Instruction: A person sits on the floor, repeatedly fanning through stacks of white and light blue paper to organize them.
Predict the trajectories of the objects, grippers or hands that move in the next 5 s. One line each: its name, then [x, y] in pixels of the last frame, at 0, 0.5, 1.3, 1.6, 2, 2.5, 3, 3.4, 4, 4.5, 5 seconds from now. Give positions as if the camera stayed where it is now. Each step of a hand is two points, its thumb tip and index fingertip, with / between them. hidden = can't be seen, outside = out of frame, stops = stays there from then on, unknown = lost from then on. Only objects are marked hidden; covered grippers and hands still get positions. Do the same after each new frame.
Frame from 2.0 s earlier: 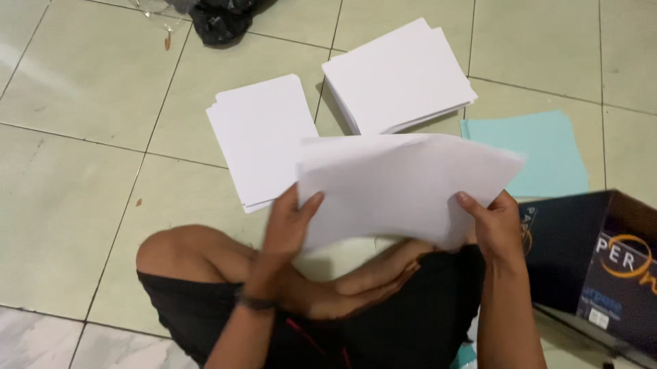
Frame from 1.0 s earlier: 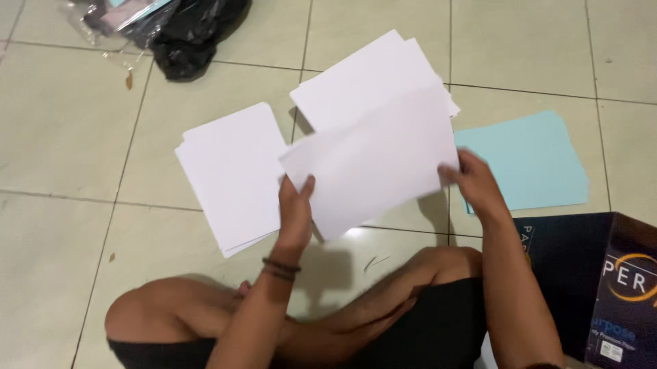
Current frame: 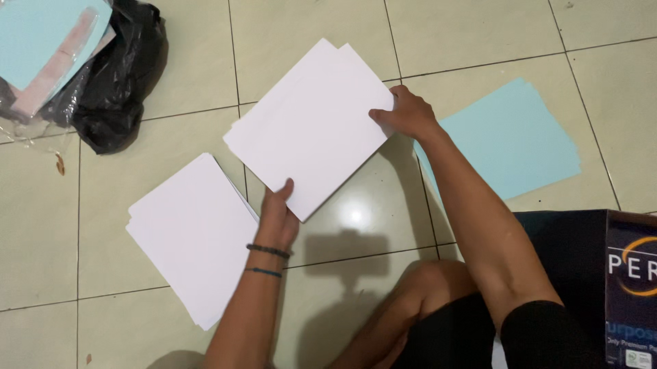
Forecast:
sheaf of white paper: [313, 128] [310, 117] [309, 114] [310, 113] [313, 111] [344, 171] [379, 213] [374, 222] [381, 222] [385, 237] [391, 218]
left hand: [292, 181]/[276, 172] [276, 165]/[263, 158] [275, 167]/[268, 158] [275, 168]/[269, 158] [275, 168]/[269, 157] [261, 192]/[243, 170] [315, 252]/[297, 229] [320, 243]/[297, 228] [324, 247]/[306, 236] [322, 265]/[299, 251] [325, 251]/[310, 237]
right hand: [374, 120]/[394, 99] [376, 121]/[397, 99] [363, 96]/[383, 95] [363, 80]/[383, 80] [351, 64]/[364, 79] [416, 183]/[420, 150] [444, 215]/[457, 184] [432, 218]/[447, 188] [429, 230]/[454, 201] [436, 232]/[446, 206] [436, 234]/[451, 203]

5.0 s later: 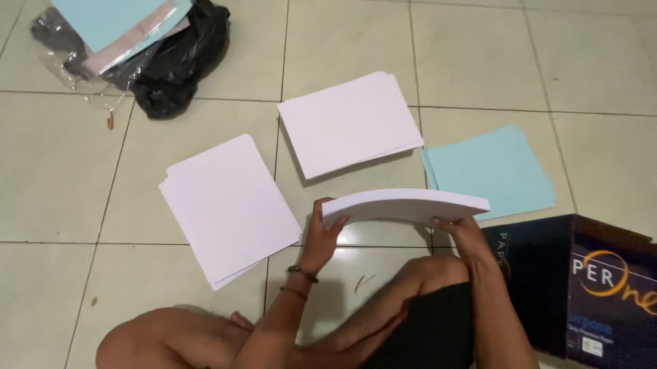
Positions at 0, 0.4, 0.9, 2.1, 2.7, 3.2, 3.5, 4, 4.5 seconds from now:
sheaf of white paper: [402, 205] [318, 232] [174, 368] outside outside [179, 349] [173, 352] [169, 366] [173, 355]
left hand: [347, 220]/[333, 208] [257, 259]/[240, 238] outside outside outside outside [145, 259]/[162, 283] [120, 273]/[151, 295] [110, 274]/[129, 281]
right hand: [436, 227]/[451, 206] [392, 229]/[388, 212] [236, 303]/[228, 296] [243, 316]/[249, 291] [245, 321]/[249, 306] [243, 324]/[261, 297] [240, 303]/[255, 286] [252, 312]/[259, 293] [237, 335]/[263, 311]

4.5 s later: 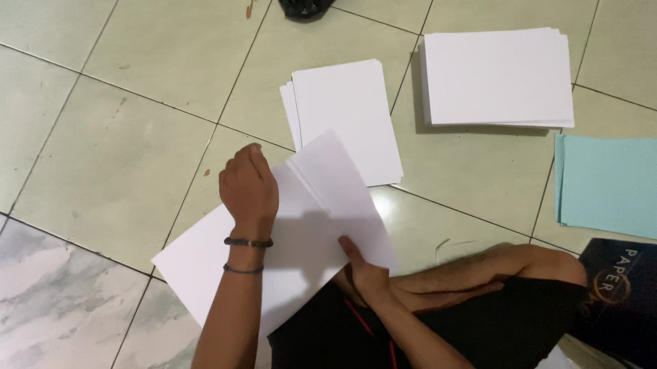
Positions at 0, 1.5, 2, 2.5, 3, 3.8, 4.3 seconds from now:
sheaf of white paper: [285, 244] [288, 232] [291, 227] [290, 224] [300, 224] [290, 234] [293, 228]
left hand: [260, 154]/[264, 168] [256, 166]/[270, 193] [249, 168]/[264, 201] [245, 168]/[260, 199] [265, 160]/[275, 192] [290, 152]/[294, 180] [281, 152]/[291, 180]
right hand: [338, 248]/[358, 238] [353, 233]/[360, 216] [338, 258]/[341, 243] [352, 236]/[352, 227] [343, 263]/[352, 245] [366, 243]/[375, 238] [349, 258]/[367, 243]

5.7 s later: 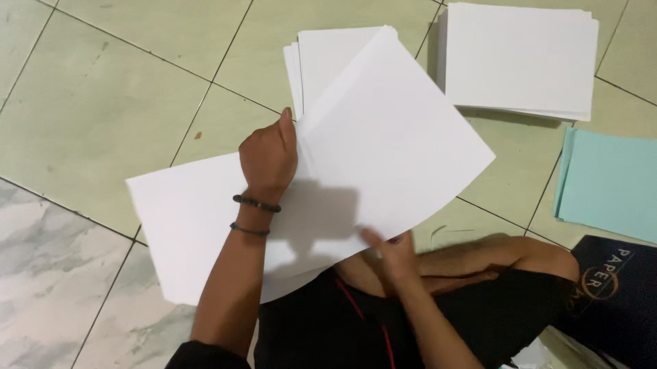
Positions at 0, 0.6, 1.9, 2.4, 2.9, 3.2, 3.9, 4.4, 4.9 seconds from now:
sheaf of white paper: [303, 190] [308, 198] [318, 216] stops
left hand: [287, 118]/[289, 152] [294, 126]/[292, 159] [321, 152]/[301, 176] stops
right hand: [364, 236]/[379, 213] [411, 215]/[432, 202] [494, 306]/[453, 260] [489, 303]/[452, 258] [482, 267]/[471, 218] [480, 283]/[467, 234] [479, 271]/[461, 234] [472, 281]/[463, 240] [466, 277]/[452, 232]

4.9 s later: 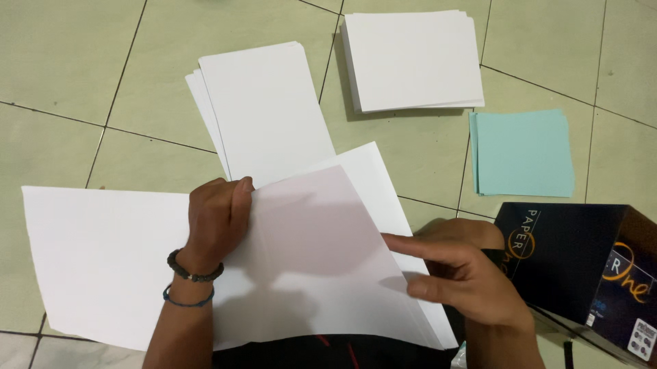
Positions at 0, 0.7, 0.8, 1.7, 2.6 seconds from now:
right hand: [409, 291]/[388, 247] [404, 300]/[388, 251] [403, 301]/[390, 252] [399, 294]/[386, 250] [392, 293]/[380, 241]

